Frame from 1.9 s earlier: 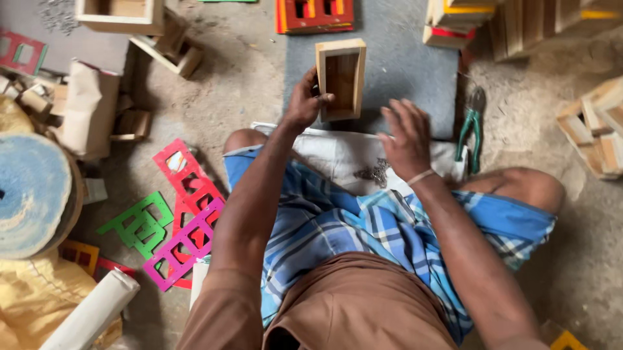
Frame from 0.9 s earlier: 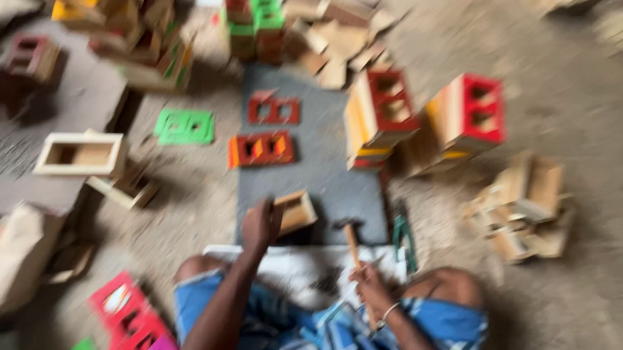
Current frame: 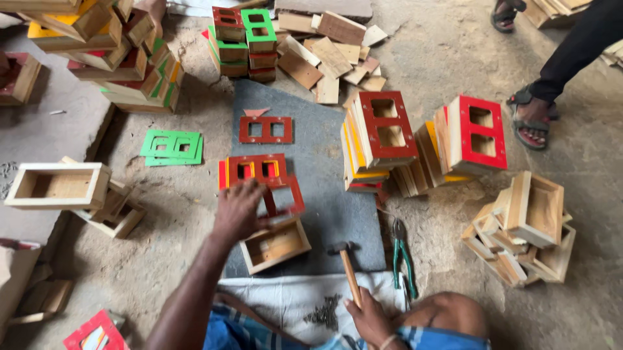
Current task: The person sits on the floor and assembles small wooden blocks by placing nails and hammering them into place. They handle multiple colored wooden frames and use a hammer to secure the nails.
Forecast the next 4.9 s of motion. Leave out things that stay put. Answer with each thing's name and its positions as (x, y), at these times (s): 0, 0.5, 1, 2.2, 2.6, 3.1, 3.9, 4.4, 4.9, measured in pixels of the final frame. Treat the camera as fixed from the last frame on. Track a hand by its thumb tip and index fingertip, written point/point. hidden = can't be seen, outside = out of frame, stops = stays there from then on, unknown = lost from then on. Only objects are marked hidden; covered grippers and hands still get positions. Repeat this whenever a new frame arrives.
wooden-handled hammer: (350, 275) (354, 271) (354, 271) (354, 260) (355, 263) (354, 261) (354, 269) (345, 261) (379, 261)
dark red two-hole plate: (273, 199) (280, 231) (275, 230) (279, 235) (279, 235) (279, 235) (279, 235) (277, 234) (270, 234)
left hand: (270, 232)/(265, 189) (275, 260)/(260, 238) (263, 255)/(257, 248) (330, 293)/(333, 288) (327, 305)/(329, 300) (332, 308)/(334, 301) (292, 249)/(291, 236) (302, 248)/(293, 226) (299, 253)/(285, 220)
right hand: (346, 300)/(355, 285) (313, 250)/(313, 232) (309, 250)/(306, 242) (353, 290)/(355, 291) (346, 287)/(348, 287) (346, 290)/(347, 287) (353, 292)/(352, 293) (352, 293)/(357, 301) (365, 289)/(374, 294)

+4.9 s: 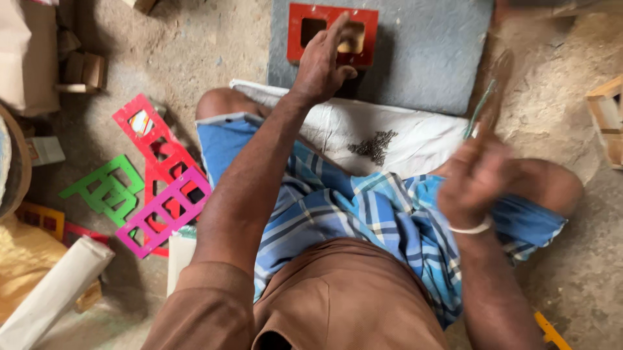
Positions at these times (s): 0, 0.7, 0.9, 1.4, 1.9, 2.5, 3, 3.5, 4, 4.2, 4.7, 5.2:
wooden-handled hammer: (490, 107) (459, 104) (458, 89) (468, 98) (439, 109) (441, 109) (401, 113) (365, 109) (358, 101) (385, 79) (466, 137) (446, 61)
open wooden box: (332, 40) (337, 40) (354, 34) (345, 56) (345, 56) (345, 56) (345, 56) (345, 56) (345, 47) (338, 41) (356, 57) (343, 69)
dark red two-hole plate: (332, 34) (338, 35) (355, 29) (345, 49) (345, 49) (345, 49) (345, 49) (345, 49) (344, 42) (337, 36) (349, 54) (343, 64)
left hand: (355, 71)/(346, 16) (307, 63)/(314, 3) (313, 56)/(318, 2) (393, 137)/(392, 131) (372, 138)/(375, 124) (360, 112)/(363, 110) (328, 75)/(324, 45) (331, 75)/(322, 44) (313, 57)/(288, 32) (308, 48)/(283, 19) (383, 56)/(347, 43) (330, 94)/(348, 12)
right hand: (442, 138)/(448, 144) (439, 162)/(434, 166) (439, 137)/(437, 149) (443, 140)/(442, 147) (414, 147)/(416, 151) (416, 149)/(418, 157) (400, 160)/(397, 168) (377, 149)/(392, 151) (383, 140)/(395, 133) (392, 140)/(400, 137) (443, 178)/(440, 185) (427, 123)/(431, 119)

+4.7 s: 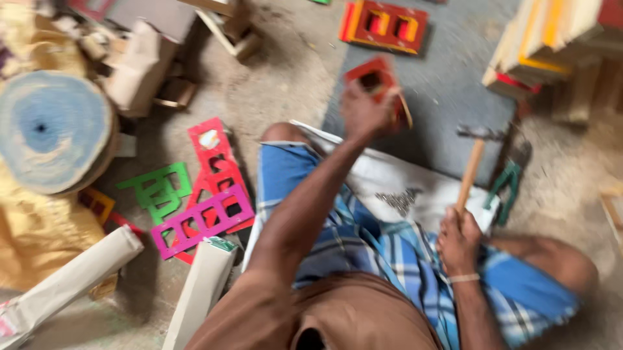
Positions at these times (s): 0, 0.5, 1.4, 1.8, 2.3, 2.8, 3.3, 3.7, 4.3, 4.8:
wooden-handled hammer: (470, 175) (456, 105) (423, 151) (429, 157) (425, 151) (403, 134) (401, 135) (446, 162) (454, 174) (438, 157)
open wooden box: (380, 95) (366, 104) (360, 91) (360, 91) (360, 91) (360, 91) (366, 86) (353, 115) (394, 127) (394, 127)
dark red two-hole plate: (374, 91) (367, 100) (361, 86) (361, 86) (361, 86) (361, 86) (366, 81) (353, 110) (394, 121) (394, 121)
left hand: (400, 99)/(369, 86) (350, 126)/(374, 62) (394, 193)/(396, 182) (379, 169)/(389, 161) (372, 104)/(376, 87) (372, 106)/(370, 85) (353, 108)/(369, 70) (369, 123)/(369, 105) (402, 202)/(404, 191) (363, 135)/(371, 126)
right hand: (448, 211)/(445, 217) (437, 156)/(441, 153) (418, 182)/(417, 190) (418, 180)/(417, 190) (418, 174)/(411, 182) (408, 175)/(419, 176) (420, 172)/(430, 173) (430, 202)/(426, 209) (441, 198)/(441, 208) (430, 183)/(422, 184)

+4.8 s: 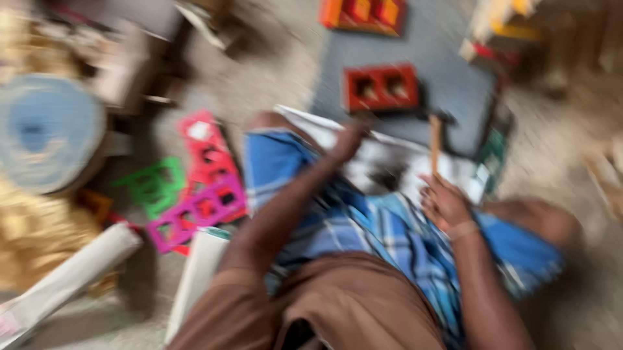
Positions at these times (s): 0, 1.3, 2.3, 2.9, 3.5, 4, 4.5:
wooden-handled hammer: (436, 154) (500, 201) (471, 194) (471, 194) (471, 194) (471, 194) (453, 169)
open wooden box: (381, 91) (387, 85) (564, 151) hidden hidden hidden hidden
dark red two-hole plate: (381, 87) (388, 81) (559, 144) hidden hidden hidden hidden
open wooden box: hidden hidden outside outside (576, 168) (401, 92) (383, 97)
left hand: (366, 131)/(373, 123) (359, 113)/(367, 66) (429, 196)/(435, 152) (412, 192)/(405, 180) (390, 176)/(393, 171) (403, 182)/(401, 161) (404, 132)/(394, 70)
right hand: (428, 178)/(420, 180) (435, 187)/(445, 185) (503, 177)/(529, 156) outside (566, 208)/(576, 202) (451, 148)/(471, 123) (442, 181)/(455, 170)

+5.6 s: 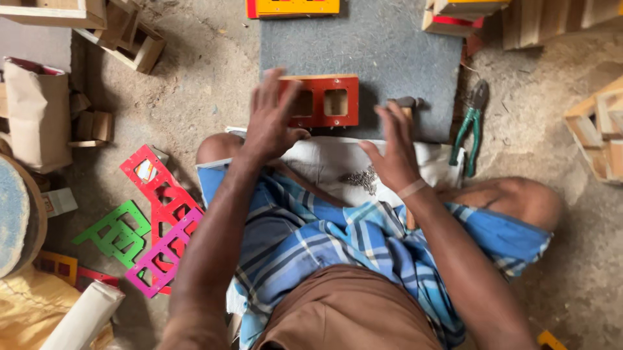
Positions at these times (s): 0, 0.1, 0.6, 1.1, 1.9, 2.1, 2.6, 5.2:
wooden-handled hammer: (408, 146) (408, 146) (408, 146) (408, 146) (407, 133) (407, 137) (401, 134) (442, 138)
open wooden box: (319, 97) (319, 97) (325, 95) (322, 122) stops
dark red two-hole plate: (319, 102) (321, 100) (324, 91) (321, 115) stops
left hand: (306, 138)/(296, 83) (307, 134)/(289, 91) (306, 113)/(295, 100) (321, 129)/(286, 101) (371, 187)/(375, 163) (346, 146)/(355, 136) (339, 103)/(340, 79) (379, 164)/(387, 152)
right hand: (362, 146)/(379, 113) (353, 130)/(361, 101) (360, 110)/(358, 99) (380, 156)/(405, 119) (395, 158)/(398, 155) (395, 166)/(398, 161) (395, 160)/(390, 160) (420, 163)/(426, 169)

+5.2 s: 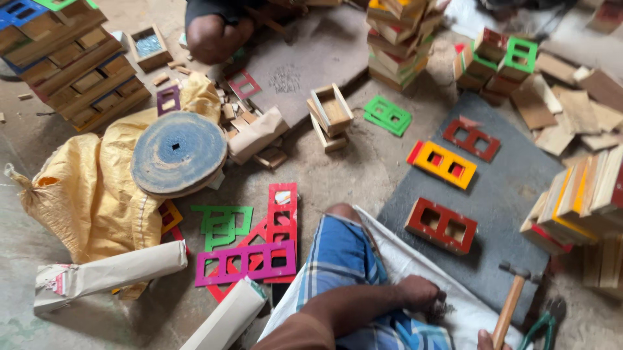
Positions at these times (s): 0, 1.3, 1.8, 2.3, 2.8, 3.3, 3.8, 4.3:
wooden-handled hammer: (508, 309) (469, 244) (497, 245) (497, 311) (470, 273) (478, 279) (492, 257) (479, 233)
open wooden box: (440, 230) (440, 230) (456, 209) (437, 217) (437, 209) (431, 207) (442, 203) (445, 195)
dark red two-hole plate: (442, 225) (442, 225) (457, 205) (428, 212) (438, 205) (434, 202) (448, 212) hidden
left hand: (433, 304)/(444, 298) (428, 216)/(434, 194) (422, 200)/(416, 176) (451, 221)/(420, 197) (424, 300)/(421, 296) (419, 239)/(457, 210) (433, 226)/(442, 195) (430, 220)/(438, 197)
right hand: (478, 321)/(481, 331) (469, 290)/(476, 292) (479, 290)/(491, 292) (476, 331)/(471, 343) (454, 300)/(452, 301) (456, 297)/(453, 305) (479, 286)/(480, 291) (481, 270)/(490, 274)

